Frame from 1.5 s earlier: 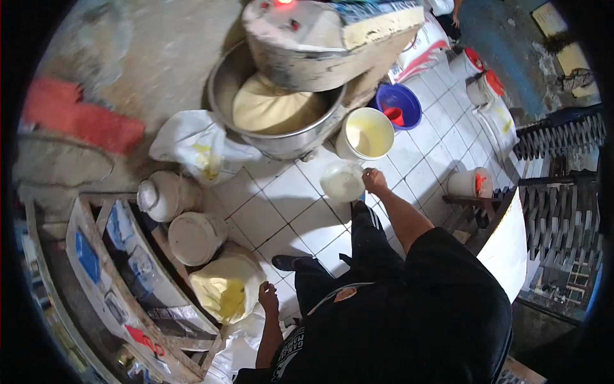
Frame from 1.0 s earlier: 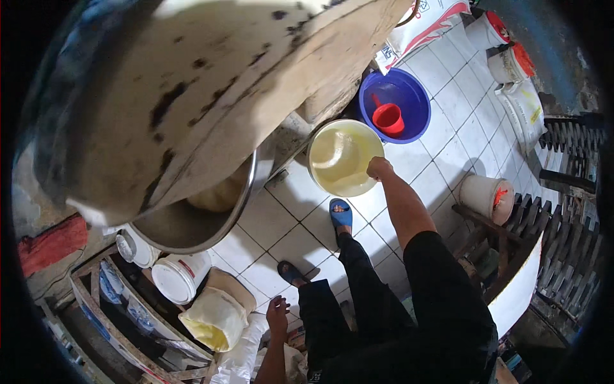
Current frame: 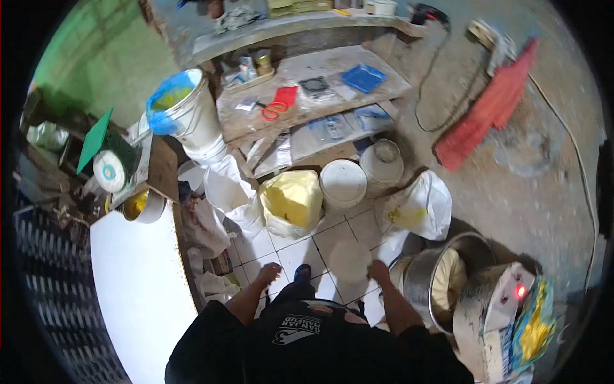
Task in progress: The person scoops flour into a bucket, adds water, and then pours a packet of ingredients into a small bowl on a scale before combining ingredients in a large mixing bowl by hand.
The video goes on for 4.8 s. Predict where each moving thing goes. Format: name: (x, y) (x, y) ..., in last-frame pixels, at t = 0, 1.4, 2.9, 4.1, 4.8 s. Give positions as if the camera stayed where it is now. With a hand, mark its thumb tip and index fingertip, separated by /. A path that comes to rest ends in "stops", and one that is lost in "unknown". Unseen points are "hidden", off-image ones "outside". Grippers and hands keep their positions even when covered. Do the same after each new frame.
clear plastic measuring jug: (349, 260) (317, 88) stops
white margarine bucket with blue liner: (184, 108) (196, 113) (224, 138) (209, 143) (217, 128)
lump of yellow margarine: hidden hidden hidden (202, 153) (210, 136)
left hand: (275, 272)/(277, 272) (171, 118)/(172, 123) (195, 163)/(192, 161) (182, 164)/(179, 162) (184, 149)/(182, 148)
right hand: (360, 272)/(363, 268) (194, 101)/(191, 97) (216, 146)/(215, 147) (193, 154)/(196, 157) (207, 142)/(202, 143)

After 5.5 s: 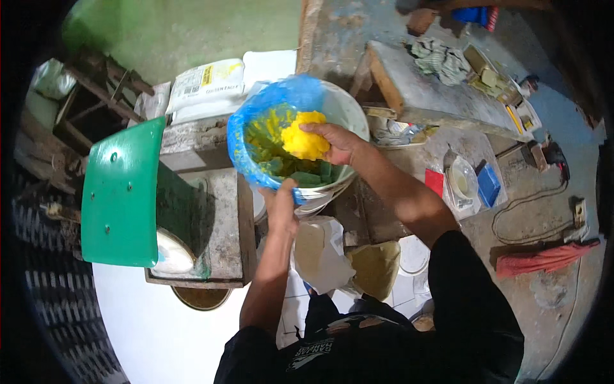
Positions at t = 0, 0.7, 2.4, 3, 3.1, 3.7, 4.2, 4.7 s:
white margarine bucket with blue liner: (299, 136) (335, 160) hidden hidden hidden hidden hidden hidden
lump of yellow margarine: (305, 136) (467, 308) hidden hidden hidden hidden hidden hidden
large mass of dough: hidden (495, 371) (461, 347) stops
left hand: (296, 183)/(277, 172) (318, 202)/(296, 192) (394, 346)/(391, 341) (390, 340)/(388, 335) (384, 341)/(381, 337) stops
right hand: (305, 127)/(295, 127) (469, 310)/(465, 297) (439, 334)/(438, 332) (434, 333)/(434, 331) (435, 333)/(434, 331) (438, 334)/(437, 332) (435, 333)/(438, 328) (435, 336)/(433, 334)

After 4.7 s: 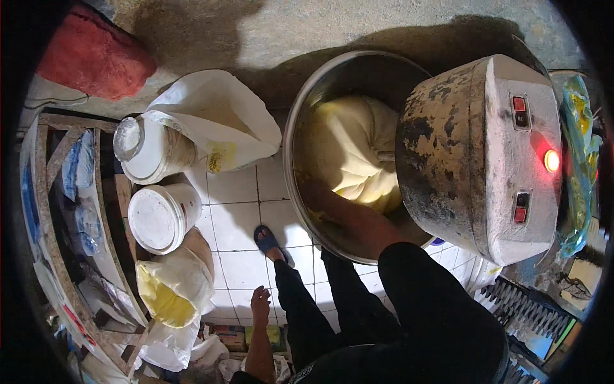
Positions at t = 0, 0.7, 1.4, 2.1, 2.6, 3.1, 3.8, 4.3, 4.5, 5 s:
right hand: (298, 197)/(297, 190) (299, 197)/(296, 186) (299, 195)/(296, 186) (301, 202)/(300, 198) (300, 196)/(300, 192) (290, 190)/(290, 186) (280, 184)/(281, 181) stops

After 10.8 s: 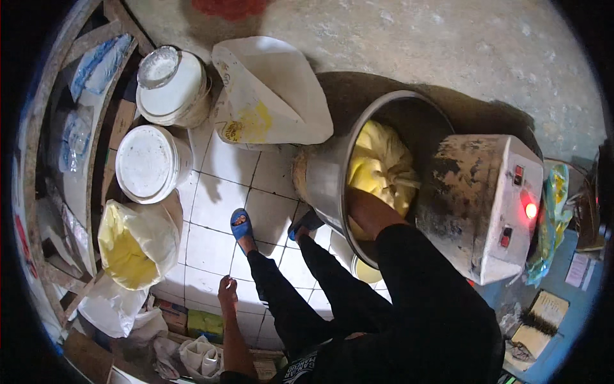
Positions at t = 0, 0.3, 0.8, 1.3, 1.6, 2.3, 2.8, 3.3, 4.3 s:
large mass of dough: (380, 171) (380, 182) (372, 189) (378, 176) (369, 175) (369, 168) (369, 183) (368, 177) (367, 186)
left hand: (233, 280)/(229, 275) (222, 278)/(218, 271) (220, 276)/(216, 271) (209, 272)/(204, 265) (215, 283)/(211, 278) (214, 281)/(209, 275) (213, 289)/(210, 283) (212, 284)/(208, 279) (220, 297)/(217, 294)
right hand: (306, 180)/(307, 179) (357, 197)/(356, 195) (351, 188)/(351, 189) (316, 154)/(318, 148) (337, 170)/(335, 165) (319, 178)/(319, 160) (353, 206)/(354, 200) (335, 200)/(335, 187) (344, 213)/(346, 206)

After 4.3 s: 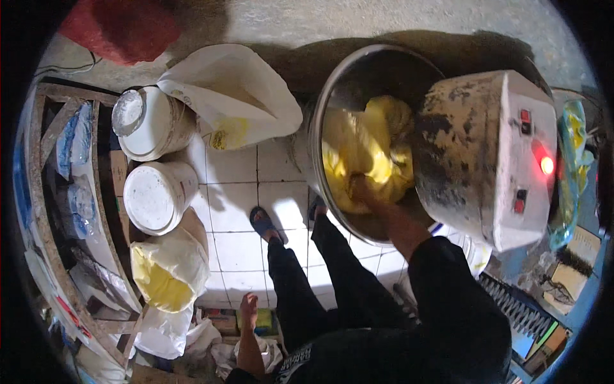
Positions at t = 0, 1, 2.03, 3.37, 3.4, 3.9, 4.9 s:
large mass of dough: (366, 154) (370, 157) (366, 151) (355, 140) (359, 139) (358, 156) (352, 145)
left hand: (254, 297)/(252, 294) (228, 295)/(228, 292) (228, 296)/(224, 290) (215, 288)/(212, 282) (214, 287)/(211, 280) (219, 284)/(217, 280) (213, 276)/(212, 269)
right hand: (350, 188)/(351, 180) (352, 190)/(352, 181) (353, 184)/(351, 182) (309, 139)/(310, 126) (307, 125)/(308, 115) (343, 187)/(344, 181) (360, 146)/(373, 137)

